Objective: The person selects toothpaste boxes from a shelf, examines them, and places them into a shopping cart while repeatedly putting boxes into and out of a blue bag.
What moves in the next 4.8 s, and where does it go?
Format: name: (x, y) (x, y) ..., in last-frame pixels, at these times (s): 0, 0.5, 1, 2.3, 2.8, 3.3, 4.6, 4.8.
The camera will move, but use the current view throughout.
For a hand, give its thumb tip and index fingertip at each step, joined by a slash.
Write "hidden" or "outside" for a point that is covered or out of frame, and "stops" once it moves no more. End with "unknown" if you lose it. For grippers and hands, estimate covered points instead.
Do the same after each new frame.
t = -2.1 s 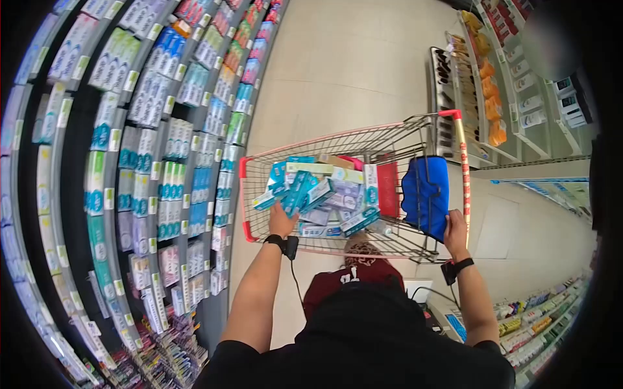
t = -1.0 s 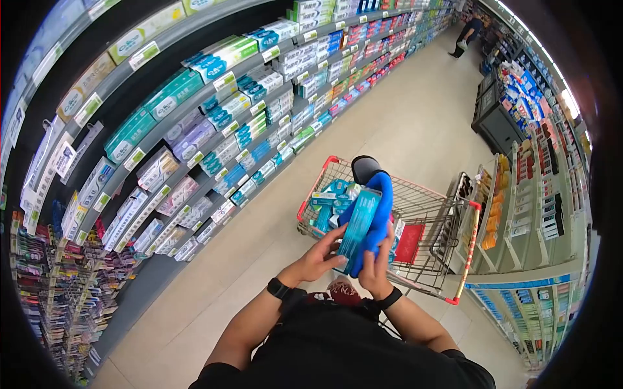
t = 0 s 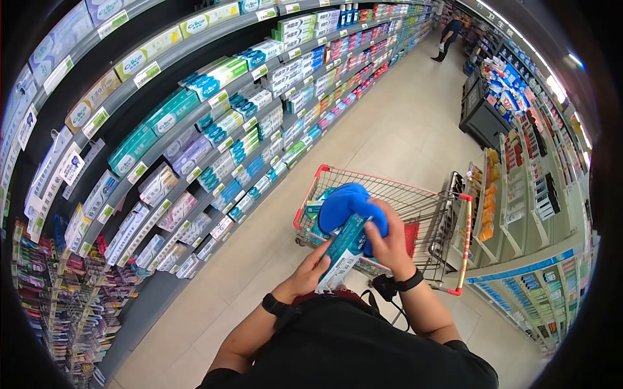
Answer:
blue and gray cloth: (349, 206) (348, 200) (258, 243) (291, 242) (264, 241) (293, 252) (357, 202) (341, 192)
teal and white toothpaste box: (345, 252) (330, 261) (259, 187) (287, 267) (277, 263) (297, 249) (260, 112) (253, 100)
left hand: (328, 258)/(334, 237) (315, 248)/(330, 236) (266, 252)/(283, 238) (284, 255)/(277, 237) (270, 253)/(253, 237) (270, 241)/(262, 228) (253, 125)/(246, 113) (242, 113)/(235, 102)
right hand: (368, 224)/(370, 205) (345, 252)/(330, 239) (303, 283)/(285, 276) (294, 288)/(285, 272) (289, 291)/(281, 256) (333, 243)/(314, 242) (368, 193)/(358, 199) (352, 186)/(343, 188)

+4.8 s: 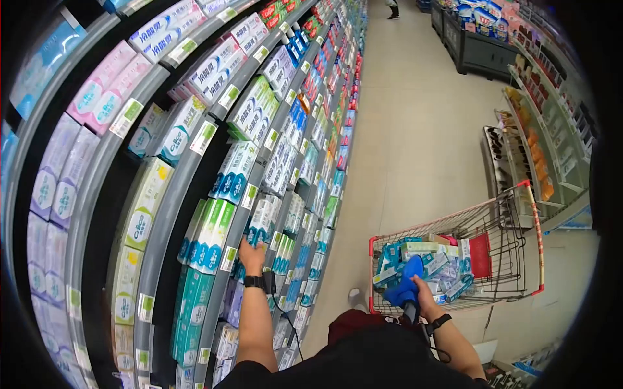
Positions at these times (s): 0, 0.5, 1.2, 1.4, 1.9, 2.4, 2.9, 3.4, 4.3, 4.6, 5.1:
blue and gray cloth: (407, 285) (373, 288) (371, 296) (369, 297) (367, 295) (379, 291) (414, 319) (440, 315) (485, 279) (440, 251) (384, 261)
teal, white and yellow toothpaste box: hidden hidden hidden hidden hidden hidden hidden (398, 268) (432, 261) (404, 282) (416, 275)
left hand: (261, 243)/(245, 235) (259, 233)/(247, 230) (257, 229)/(249, 225) (258, 228)/(249, 225) (257, 228)/(246, 223) (303, 250)/(298, 234) (384, 274)/(386, 268) (393, 281)/(391, 268) (435, 261)/(430, 248) (421, 263)/(427, 266) (381, 285)/(388, 275)
right hand: (415, 274)/(406, 278) (384, 287)/(382, 288) (385, 288)/(380, 289) (380, 291)/(376, 293) (377, 290)/(374, 291) (381, 309)/(393, 296) (425, 331)/(425, 330) (446, 336)/(443, 339) (483, 284)/(490, 277) (425, 296)/(427, 283) (387, 281)/(407, 259)

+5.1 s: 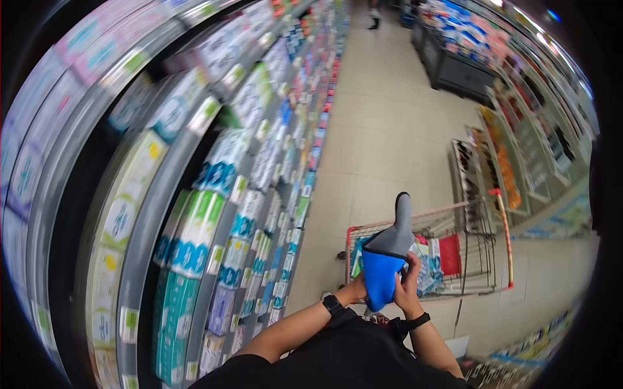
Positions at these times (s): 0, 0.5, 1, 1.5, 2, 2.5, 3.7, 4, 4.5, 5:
blue and gray cloth: (386, 257) (393, 232) (449, 229) (435, 239) (373, 301) (316, 318) (387, 295) (399, 296) (399, 299) (391, 298)
teal, white and yellow toothpaste box: (407, 270) (421, 260) (436, 248) (402, 252) (377, 303) (350, 347) (234, 272) (228, 264) stops
left hand: (382, 281)/(387, 271) (402, 277)/(403, 258) (445, 268)/(436, 245) (389, 259)/(383, 249) (361, 282)/(364, 266) (328, 329)/(340, 314) (241, 299)/(223, 291) (228, 282)/(209, 274) (224, 279)/(209, 269) (224, 276)/(210, 267)
right hand: (389, 276)/(407, 255) (403, 260)/(411, 235) (467, 218)/(460, 209) (444, 232)/(432, 228) (371, 313)/(370, 285) (320, 309)/(316, 304) (402, 271)/(390, 273) (414, 277)/(405, 276) (419, 282)/(406, 281) (413, 275)/(396, 277)

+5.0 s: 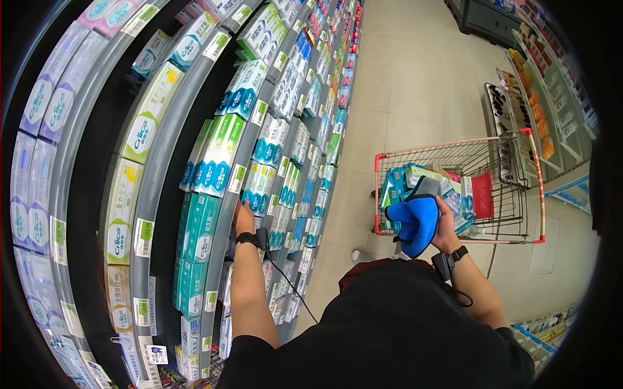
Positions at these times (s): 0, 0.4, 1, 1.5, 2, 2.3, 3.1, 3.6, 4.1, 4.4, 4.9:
blue and gray cloth: (415, 220) (406, 213) (412, 188) (436, 185) (473, 178) (480, 182) (509, 208) (495, 241) (504, 215) (489, 188) (438, 243)
teal and white toothpaste box: hidden hidden hidden hidden hidden hidden (475, 173) (462, 158) (513, 153) (535, 178) (444, 382)
left hand: (249, 202)/(236, 195) (291, 216)/(278, 205) (381, 201)/(369, 189) (446, 174)/(439, 172) (477, 195)/(485, 180) (498, 209)/(506, 178) (409, 213)/(407, 215) (435, 202)/(435, 184) (469, 208)/(455, 183) (464, 184)/(459, 177) (439, 288)/(431, 259)
right hand: (437, 195)/(419, 197) (413, 207)/(409, 199) (440, 171)/(413, 171) (436, 175)/(441, 168) (462, 182)/(460, 175) (484, 176)/(470, 167) (506, 206)/(509, 202) (502, 234)/(501, 232) (499, 213)/(494, 208) (476, 222)/(478, 199) (445, 229)/(447, 214)

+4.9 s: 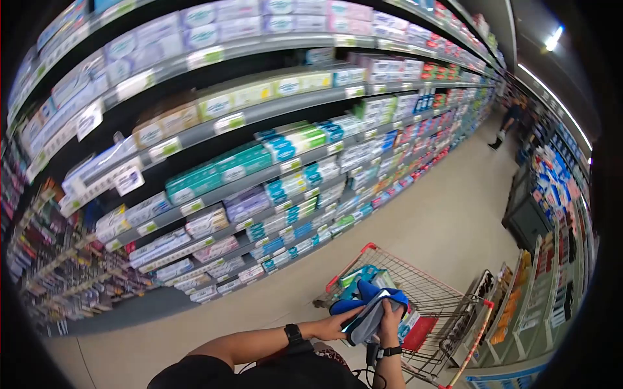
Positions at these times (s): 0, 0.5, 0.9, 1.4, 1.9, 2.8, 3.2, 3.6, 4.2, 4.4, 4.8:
blue and gray cloth: (372, 309) (300, 333) (304, 343) (341, 348) (390, 337) (390, 362) (378, 367) (387, 309) (377, 275) (360, 268) (365, 265)
teal and white toothpaste box: (366, 309) (242, 331) (277, 341) (324, 351) (413, 348) (383, 384) (351, 360) (341, 254) (316, 173) (320, 169) (325, 165)
left hand: (353, 334)/(365, 305) (263, 306)/(274, 306) (301, 325)/(311, 321) (314, 327)/(325, 329) (377, 319)/(384, 316) (357, 388)/(352, 379) (328, 368)/(323, 362) (325, 270)/(316, 263) (305, 186)/(298, 178) (309, 180)/(302, 171) (318, 173)/(308, 164)
right hand: (385, 300)/(392, 295) (296, 352)/(299, 327) (301, 340)/(303, 326) (372, 328)/(360, 326) (382, 353)/(370, 342) (402, 356)/(387, 356) (392, 351)/(377, 352) (401, 297)/(387, 295) (397, 273)/(382, 265) (381, 267)/(366, 259) (384, 267)/(371, 258)

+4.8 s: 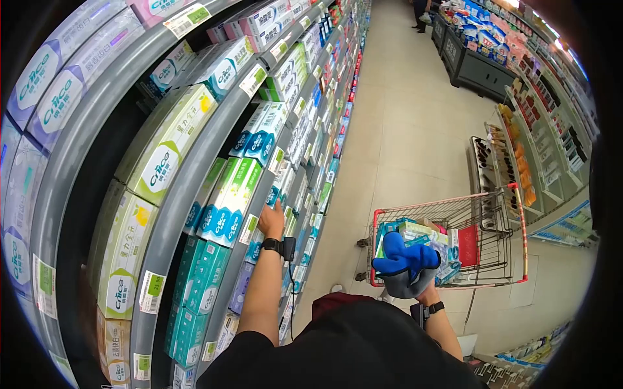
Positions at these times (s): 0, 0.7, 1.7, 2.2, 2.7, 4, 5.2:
blue and gray cloth: (407, 265) (406, 268) (458, 261) (483, 258) (487, 276) (407, 250) (423, 249)
teal and white toothpaste box: hidden hidden (414, 243) (414, 243) (421, 245) (374, 251) hidden
left hand: (279, 200)/(259, 197) (280, 205)/(260, 191) (372, 247)/(367, 232) (401, 257)/(396, 249) (414, 264)/(406, 256) (356, 240)/(353, 236) (414, 235)/(420, 238)
right hand: (427, 255)/(407, 252) (424, 256)/(405, 256) (469, 256)/(458, 250) (492, 255)/(483, 251) (490, 267)/(482, 266) (403, 256)/(400, 247) (434, 226)/(428, 221)

